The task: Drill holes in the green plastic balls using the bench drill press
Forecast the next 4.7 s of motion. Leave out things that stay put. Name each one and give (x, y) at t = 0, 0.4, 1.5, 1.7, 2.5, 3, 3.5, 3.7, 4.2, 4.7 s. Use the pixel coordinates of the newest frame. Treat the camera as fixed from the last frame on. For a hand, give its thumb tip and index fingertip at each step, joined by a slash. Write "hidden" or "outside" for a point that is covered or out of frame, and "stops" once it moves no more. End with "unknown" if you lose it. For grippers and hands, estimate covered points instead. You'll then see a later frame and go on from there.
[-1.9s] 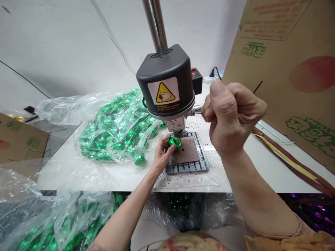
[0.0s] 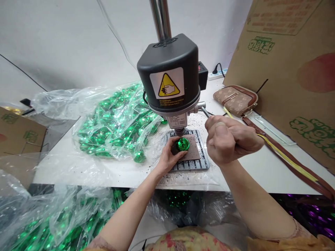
drill press feed lever: (208, 114) (207, 106) (204, 107) (204, 107) (205, 102) (207, 106) (209, 105) (209, 106) (207, 109) (206, 111)
shiny green plastic ball: (183, 145) (181, 145) (192, 213) (181, 199) hidden hidden hidden hidden hidden hidden
shiny green plastic ball: (164, 121) (164, 121) (164, 121) (164, 121) (167, 133) (169, 141) (180, 143) (184, 145) stops
left hand: (187, 150)/(181, 138) (185, 151)/(178, 139) (192, 223)/(202, 215) (183, 207)/(193, 200) unknown
right hand: (212, 127)/(226, 146) (221, 60)/(222, 104) (224, 64)/(223, 106) (224, 67)/(222, 108) (221, 68)/(220, 110) (223, 68)/(221, 111) (222, 67)/(220, 110) (222, 67)/(222, 110) (224, 94)/(219, 130) (218, 114)/(224, 140)

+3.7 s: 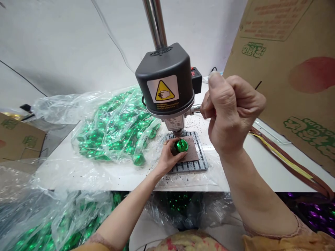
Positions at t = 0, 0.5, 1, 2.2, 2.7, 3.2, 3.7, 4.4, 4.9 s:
shiny green plastic ball: (181, 146) (181, 147) (180, 147) (188, 201) hidden hidden hidden hidden hidden
shiny green plastic ball: hidden hidden hidden hidden hidden (164, 135) (167, 140) (181, 146) (182, 146)
left hand: (186, 152)/(179, 139) (187, 151)/(180, 139) (187, 151)/(180, 139) (190, 211)/(198, 205) (161, 141)/(166, 137) (162, 131)/(166, 129) (169, 141)/(166, 133) (185, 151)/(179, 139) (187, 151)/(180, 139)
right hand: (210, 75)/(213, 113) (214, 98)/(213, 131) (210, 116)/(218, 140) (211, 78)/(216, 113) (210, 80)/(214, 115) (212, 83)/(213, 117) (211, 85)/(211, 117) (212, 84)/(212, 115) (214, 100)/(215, 132)

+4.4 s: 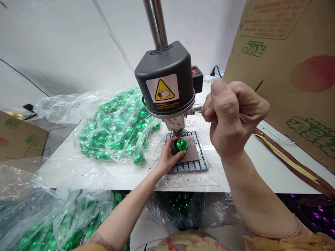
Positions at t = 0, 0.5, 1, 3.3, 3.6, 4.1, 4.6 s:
shiny green plastic ball: (156, 125) (156, 125) (156, 125) (154, 123) (164, 137) (171, 142) (180, 145)
left hand: (186, 151)/(179, 139) (188, 151)/(181, 139) (188, 151)/(181, 139) (160, 126)/(160, 125) (164, 134)/(163, 127) (173, 142)/(167, 135) (183, 150)/(177, 138)
right hand: (213, 84)/(213, 115) (216, 99)/(216, 133) (212, 117)/(221, 141) (211, 85)/(213, 118) (213, 85)/(214, 119) (212, 90)/(214, 121) (214, 89)/(215, 121)

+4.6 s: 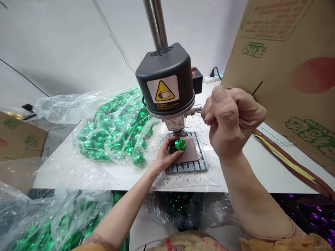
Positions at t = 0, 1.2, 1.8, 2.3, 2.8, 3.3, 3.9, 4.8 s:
shiny green plastic ball: (180, 145) (180, 146) (180, 146) (177, 149) (181, 203) hidden hidden hidden
shiny green plastic ball: hidden hidden hidden hidden hidden (148, 127) (169, 139) (180, 145)
left hand: (183, 151)/(177, 139) (188, 151)/(180, 140) (188, 151)/(180, 140) (185, 152)/(178, 143) (182, 217)/(197, 212) (154, 132)/(156, 131) (166, 135)/(166, 132) (183, 151)/(178, 140)
right hand: (213, 91)/(214, 122) (212, 112)/(219, 139) (209, 127)/(222, 147) (208, 82)/(213, 117) (210, 83)/(215, 118) (211, 84)/(215, 119) (213, 85)/(214, 118) (213, 87)/(214, 119)

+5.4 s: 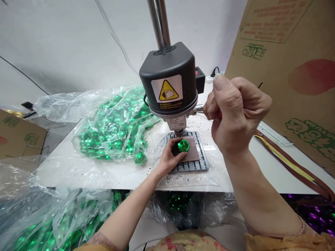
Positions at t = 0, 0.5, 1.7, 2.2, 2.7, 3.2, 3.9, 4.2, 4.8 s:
shiny green plastic ball: (183, 146) (183, 146) (183, 146) (189, 205) hidden hidden hidden hidden hidden
shiny green plastic ball: hidden hidden hidden hidden hidden (148, 120) (165, 137) (173, 140) (181, 144)
left hand: (187, 153)/(181, 140) (187, 152)/(180, 140) (188, 152)/(181, 140) (189, 216)/(196, 213) (151, 131)/(156, 127) (152, 127)/(154, 120) (165, 135)/(162, 129) (173, 141)/(170, 135) (182, 148)/(178, 137)
right hand: (213, 79)/(216, 114) (215, 106)/(218, 136) (219, 102)/(220, 134) (216, 71)/(219, 105) (214, 71)/(216, 109) (214, 75)/(216, 111) (217, 78)/(215, 114) (218, 80)/(210, 112) (219, 84)/(212, 113)

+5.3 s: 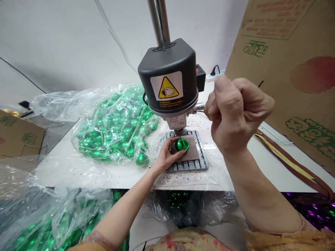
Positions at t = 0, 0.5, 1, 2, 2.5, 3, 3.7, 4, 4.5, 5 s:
drill press feed lever: (205, 107) (204, 112) (204, 114) (203, 112) (202, 110) (202, 108) (204, 110) stops
shiny green plastic ball: (182, 145) (182, 145) (182, 146) (184, 192) hidden hidden hidden hidden hidden hidden
shiny green plastic ball: hidden hidden hidden hidden hidden (157, 124) (172, 140) (179, 141) (183, 144) (183, 146)
left hand: (185, 151)/(180, 139) (185, 151)/(180, 139) (185, 152)/(180, 139) (188, 197)/(186, 185) (161, 145)/(168, 141) (158, 131)/(161, 124) (173, 142)/(167, 136) (181, 143)/(175, 137) (187, 149)/(181, 139) (187, 152)/(180, 139)
right hand: (218, 80)/(218, 117) (217, 105)/(223, 135) (213, 121)/(225, 143) (218, 79)/(223, 116) (219, 82)/(220, 117) (217, 85)/(217, 121) (219, 88)/(218, 121) (221, 89)/(218, 121) (220, 88)/(217, 118) (216, 94)/(220, 127)

